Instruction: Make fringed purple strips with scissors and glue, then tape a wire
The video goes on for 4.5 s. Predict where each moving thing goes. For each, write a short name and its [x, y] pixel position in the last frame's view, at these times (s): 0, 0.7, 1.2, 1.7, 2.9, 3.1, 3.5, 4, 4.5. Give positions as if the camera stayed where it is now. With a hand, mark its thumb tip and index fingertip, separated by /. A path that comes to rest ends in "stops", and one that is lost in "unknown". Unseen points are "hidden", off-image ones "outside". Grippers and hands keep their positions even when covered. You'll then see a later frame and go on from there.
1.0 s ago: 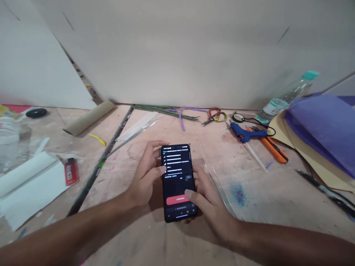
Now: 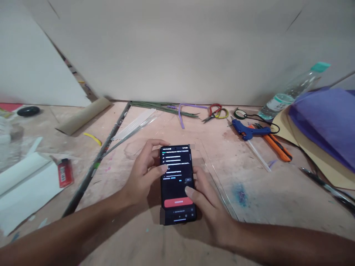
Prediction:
black smartphone: [178, 184] [176, 188] [177, 187] [179, 189] [175, 187] [167, 180] [164, 177] [161, 179] [158, 177]
left hand: [171, 165]/[167, 147] [166, 154]/[165, 154] [171, 168]/[171, 149] [171, 170]/[170, 150] [165, 157]/[170, 150] [159, 151]/[160, 146] [156, 150]/[157, 144] [144, 145]/[154, 146] [153, 140]/[156, 139]
right hand: [185, 185]/[178, 173] [181, 186]/[174, 175] [181, 187]/[179, 171] [183, 182]/[179, 170] [178, 190]/[175, 170] [180, 191]/[180, 163] [176, 198]/[174, 164] [176, 204]/[174, 166] [175, 202]/[172, 164]

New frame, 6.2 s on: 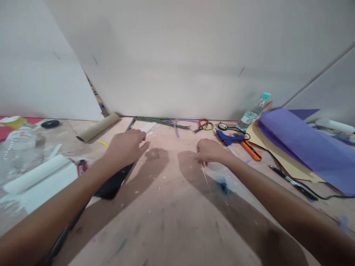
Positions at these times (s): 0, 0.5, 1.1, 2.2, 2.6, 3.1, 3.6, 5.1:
bunch of thin metal wires: [206, 177] [188, 158] [179, 141] [189, 151] [191, 154] [194, 161] [196, 166] [200, 153]
left hand: [146, 146]/[144, 139] [195, 161]/[196, 169] [188, 153]/[193, 168] [191, 171]/[194, 187] [191, 173]/[191, 187] [196, 182]/[188, 192] [197, 189]/[186, 195] [144, 162]/[145, 150]
right hand: [195, 161]/[197, 156] [183, 147]/[187, 148] [176, 129]/[174, 132] [187, 133]/[192, 141] [190, 133]/[193, 142] [191, 139]/[196, 148] [192, 142]/[197, 152] [200, 138]/[205, 148]

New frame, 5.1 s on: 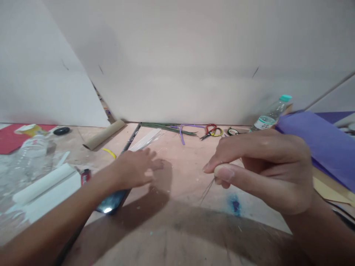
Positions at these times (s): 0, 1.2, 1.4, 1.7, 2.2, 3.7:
black smartphone: [115, 198] [119, 187] [119, 186] [118, 189] [116, 189] [122, 181]
bunch of thin metal wires: [211, 185] [213, 176] [213, 175] [214, 176] [220, 180] [207, 170]
right hand: [212, 171]/[218, 185] [217, 153]/[222, 163] [215, 154]/[221, 165] [216, 157]/[221, 167] [223, 157]/[228, 170] [205, 163]/[211, 175]

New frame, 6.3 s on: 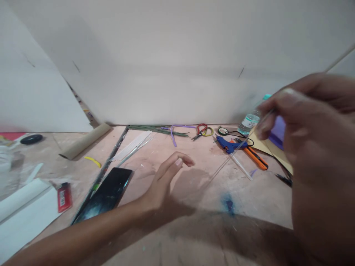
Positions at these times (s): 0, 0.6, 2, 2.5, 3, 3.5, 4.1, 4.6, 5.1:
bunch of thin metal wires: hidden [197, 165] [215, 172] [234, 164] [255, 160] [213, 161] [200, 159] [194, 175] [192, 179]
left hand: [182, 158]/[192, 167] [192, 178]/[191, 205] [209, 204]/[209, 213] [209, 202]/[212, 221] [203, 201]/[208, 208] [209, 167]/[226, 188] [199, 164]/[202, 189] [198, 176]/[198, 208] [196, 179]/[199, 202]

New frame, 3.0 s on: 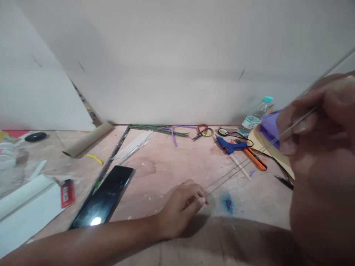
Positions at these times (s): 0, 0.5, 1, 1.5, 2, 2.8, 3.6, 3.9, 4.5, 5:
black smartphone: [104, 197] [104, 197] [104, 197] [104, 197] [104, 197] [104, 197] [104, 197] [104, 197] [97, 205] [101, 202]
bunch of thin metal wires: [252, 158] [213, 157] [200, 155] [195, 170] [193, 174] [200, 180] [202, 175] [208, 182] [232, 206] [224, 202]
left hand: [202, 199]/[207, 206] [209, 163]/[224, 183] [200, 159]/[202, 184] [198, 170]/[198, 201] [196, 174]/[199, 196] [201, 180]/[198, 207] [199, 180]/[202, 204] [208, 189]/[206, 208] [225, 219]/[219, 248] [227, 205]/[220, 235]
right hand: [315, 92]/[306, 129] [214, 142]/[212, 158] [199, 144]/[198, 162] [192, 160]/[192, 175] [191, 166]/[195, 178] [196, 175]/[196, 183] [216, 130]/[218, 126] [182, 142]/[181, 135] [121, 188]/[107, 176] [122, 192]/[110, 175]

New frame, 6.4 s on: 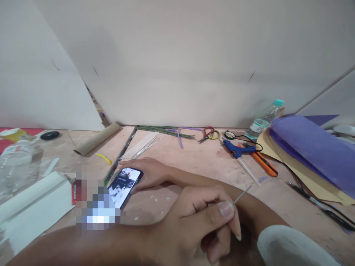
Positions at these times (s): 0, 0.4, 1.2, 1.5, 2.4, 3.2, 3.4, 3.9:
bunch of thin metal wires: [235, 202] [234, 201] [238, 203] [236, 201] [219, 181] [214, 180] [213, 179] [217, 188]
roll of green floral tape: [230, 135] [230, 135] [230, 135] [230, 135] [230, 135] [240, 143] [252, 171] [243, 178]
left hand: [238, 202]/[226, 231] [238, 203]/[232, 231] [242, 206]/[238, 235] [240, 203]/[235, 233] [222, 185]/[223, 211] [214, 183]/[220, 210] [213, 186]/[217, 213] [216, 195]/[221, 219]
right hand: [129, 195]/[116, 170] [129, 196]/[115, 168] [130, 194]/[116, 166] [129, 194]/[117, 168] [228, 131]/[230, 126] [244, 130]/[238, 129] [254, 168]/[240, 153] [236, 199]/[241, 188]

